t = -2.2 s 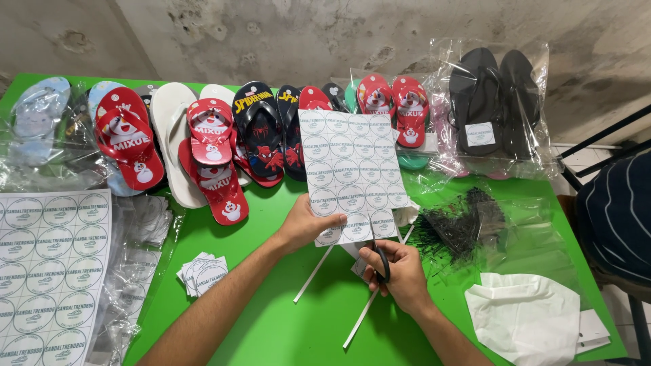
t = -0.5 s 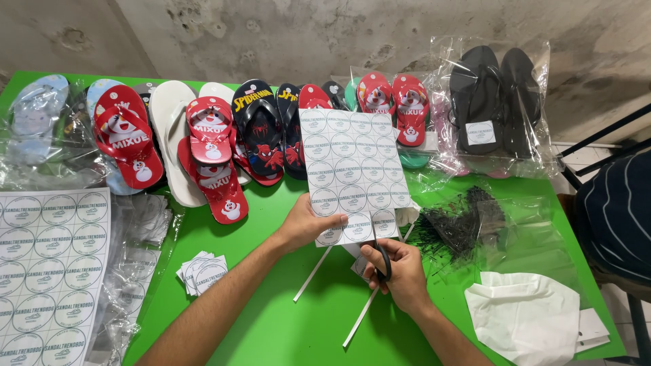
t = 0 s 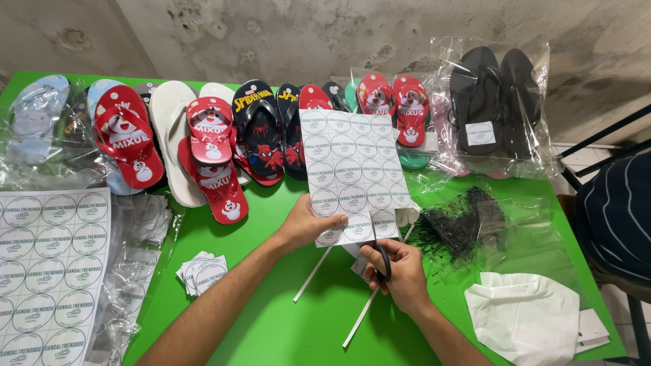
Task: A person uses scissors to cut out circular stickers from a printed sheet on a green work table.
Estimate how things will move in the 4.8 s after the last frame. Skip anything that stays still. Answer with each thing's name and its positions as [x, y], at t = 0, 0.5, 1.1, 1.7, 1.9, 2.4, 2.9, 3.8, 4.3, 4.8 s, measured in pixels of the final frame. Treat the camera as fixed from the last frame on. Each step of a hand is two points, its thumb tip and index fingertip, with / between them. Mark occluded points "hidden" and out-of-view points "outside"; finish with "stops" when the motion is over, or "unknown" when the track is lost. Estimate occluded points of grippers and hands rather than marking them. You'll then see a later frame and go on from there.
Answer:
printed sticker sheet: [353, 174] [353, 173] [355, 176] [360, 199] [361, 198] [380, 205] [383, 182] [386, 199] [390, 198] [389, 193]
black-handled scissors: [379, 251] [379, 251] [383, 269] [432, 226] [434, 227] [463, 226] [454, 226] [375, 260] [366, 259] [369, 256]
left hand: [348, 220]/[349, 200] [348, 219]/[349, 200] [334, 213]/[341, 199] [323, 222]/[340, 203] [316, 224]/[339, 204] [309, 187]/[346, 192] [345, 210]/[337, 193] [351, 213]/[349, 202] [355, 216]/[350, 209] [356, 220]/[348, 207]
right hand: [364, 249]/[362, 250] [364, 250]/[361, 248] [368, 286]/[370, 278] [413, 220]/[422, 216] [409, 220]/[425, 212] [433, 216]/[457, 214] [429, 216]/[449, 214] [360, 264]/[358, 267] [352, 261]/[358, 270] [355, 259]/[355, 262]

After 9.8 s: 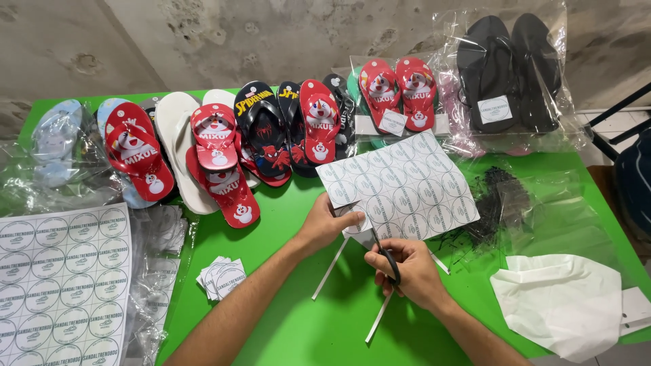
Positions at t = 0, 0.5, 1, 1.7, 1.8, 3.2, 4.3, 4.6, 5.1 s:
left hand: [365, 215]/[361, 198] [365, 217]/[363, 199] [365, 219]/[363, 198] [367, 221]/[366, 199] [367, 222]/[366, 202] [368, 226]/[367, 204] stops

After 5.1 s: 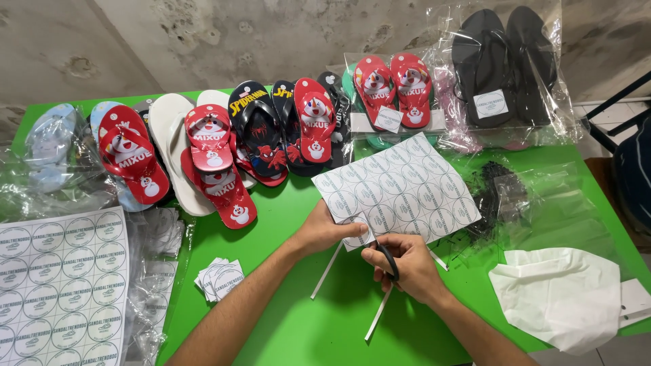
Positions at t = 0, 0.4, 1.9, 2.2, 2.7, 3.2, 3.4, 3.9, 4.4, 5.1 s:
left hand: [367, 227]/[366, 205] [367, 225]/[366, 204] [362, 220]/[361, 204] [354, 210]/[357, 203] [358, 216]/[358, 212] [358, 218]/[358, 216] [359, 220]/[359, 218] [361, 223]/[360, 216] [362, 224]/[360, 215] [356, 221]/[356, 209]

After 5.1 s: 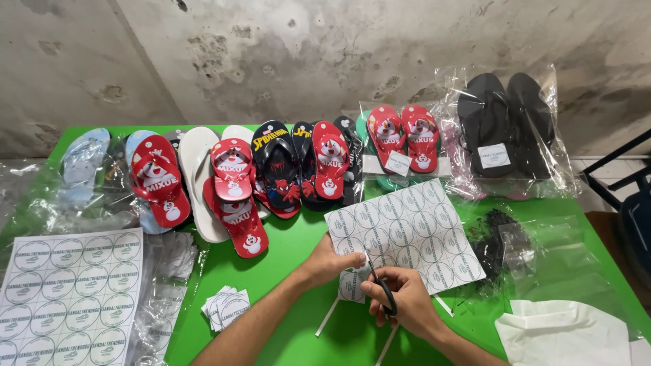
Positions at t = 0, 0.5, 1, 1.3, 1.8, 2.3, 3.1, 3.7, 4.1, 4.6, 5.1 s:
left hand: [364, 258]/[365, 246] [360, 244]/[359, 233] [360, 247]/[361, 233] [363, 248]/[362, 234] [362, 248]/[361, 232] [363, 250]/[365, 234] [361, 246]/[359, 223] stops

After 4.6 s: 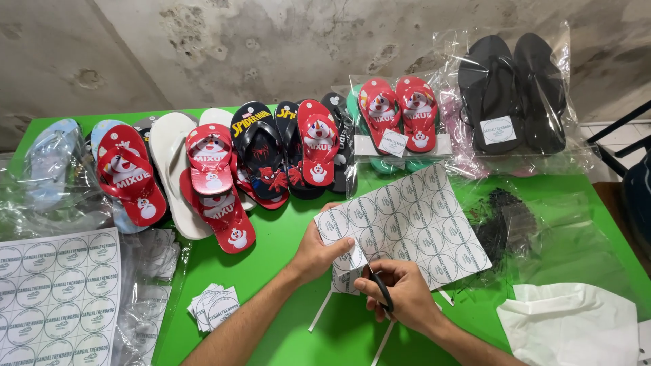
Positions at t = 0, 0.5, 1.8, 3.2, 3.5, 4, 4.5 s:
printed sticker sheet: [404, 228] [405, 229] [407, 231] [402, 232] [401, 228] [387, 197] [368, 176]
black-handled scissors: [373, 276] [373, 277] [374, 279] [372, 281] [370, 282] [377, 278] [389, 259]
left hand: [355, 240]/[349, 211] [356, 241]/[351, 211] [357, 243]/[352, 216] [335, 230]/[349, 215] [343, 229]/[344, 223] [329, 216]/[324, 214] [332, 214]/[323, 217]
right hand: [355, 284]/[359, 285] [355, 284]/[355, 284] [354, 285]/[357, 286] [353, 289]/[355, 290] [354, 293]/[353, 287] [356, 286]/[361, 276] [367, 268]/[371, 254]

